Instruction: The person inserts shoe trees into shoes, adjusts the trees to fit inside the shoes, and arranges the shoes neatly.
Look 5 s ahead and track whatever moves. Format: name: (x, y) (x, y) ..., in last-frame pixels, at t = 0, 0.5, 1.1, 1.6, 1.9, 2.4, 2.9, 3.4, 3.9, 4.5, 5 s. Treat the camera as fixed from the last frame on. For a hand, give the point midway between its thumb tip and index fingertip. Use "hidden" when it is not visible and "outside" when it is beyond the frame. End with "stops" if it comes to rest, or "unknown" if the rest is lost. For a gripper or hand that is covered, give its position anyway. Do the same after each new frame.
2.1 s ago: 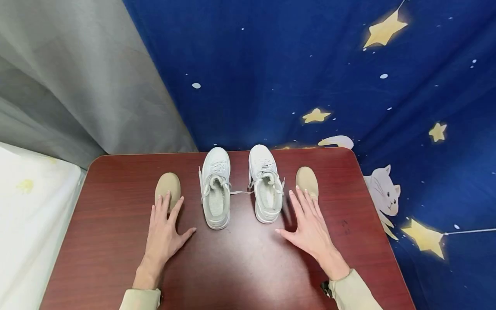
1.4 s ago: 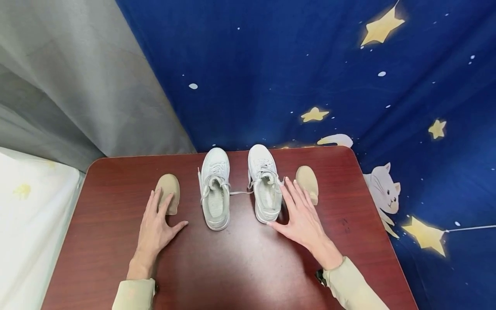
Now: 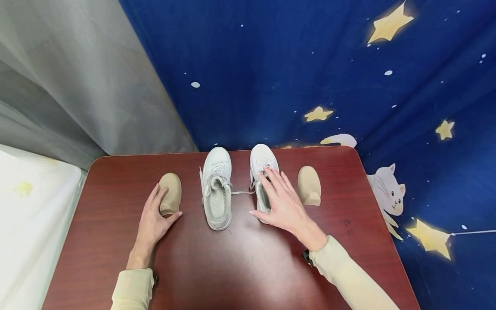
beige foam shoe tree: (170, 194) (170, 194) (170, 194) (170, 191) (170, 190) (167, 190) (167, 192) (172, 192) (176, 193) (180, 194) (180, 197)
left hand: (169, 201) (169, 201) (168, 202) (167, 199) (167, 199) (165, 198) (166, 200) (171, 201) (175, 202) (180, 204) (180, 205)

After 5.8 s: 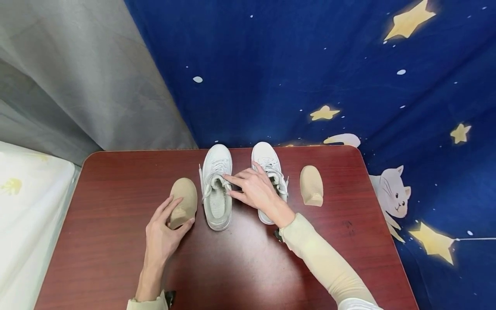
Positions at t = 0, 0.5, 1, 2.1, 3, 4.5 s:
beige foam shoe tree: (183, 202) (184, 206) (186, 208) (196, 216) (214, 220) (218, 217)
left hand: (181, 209) (182, 213) (186, 216) (197, 225) (213, 232) (216, 227)

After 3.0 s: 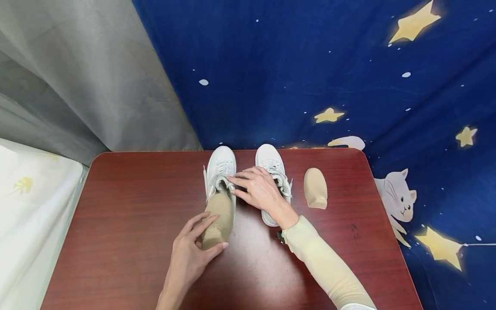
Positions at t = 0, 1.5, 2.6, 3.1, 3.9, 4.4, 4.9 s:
beige foam shoe tree: (218, 220) (222, 217) (223, 213) (223, 212) (223, 210) stops
left hand: (217, 232) (220, 227) (218, 218) (219, 217) (220, 213) stops

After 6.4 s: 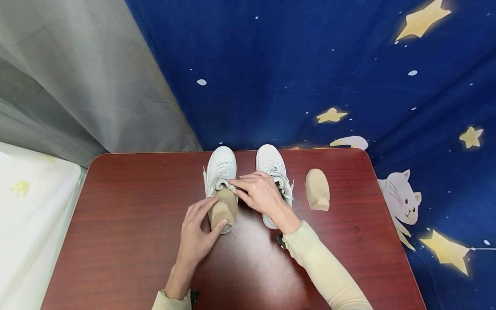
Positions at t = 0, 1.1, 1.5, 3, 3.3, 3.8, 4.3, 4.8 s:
left hand: (218, 210) (219, 212) (218, 211) (217, 204) (216, 203) (217, 201) (218, 199) (214, 198)

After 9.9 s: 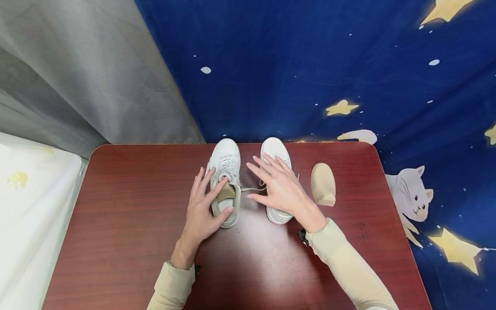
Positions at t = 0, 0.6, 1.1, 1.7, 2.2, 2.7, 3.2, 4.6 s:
left hand: (225, 194) (233, 195) (243, 198) (252, 194) (258, 197) (264, 198) (267, 198) (271, 192)
right hand: (244, 181) (257, 178) (272, 180) (284, 181) (294, 184) (304, 189) (311, 192) (320, 197)

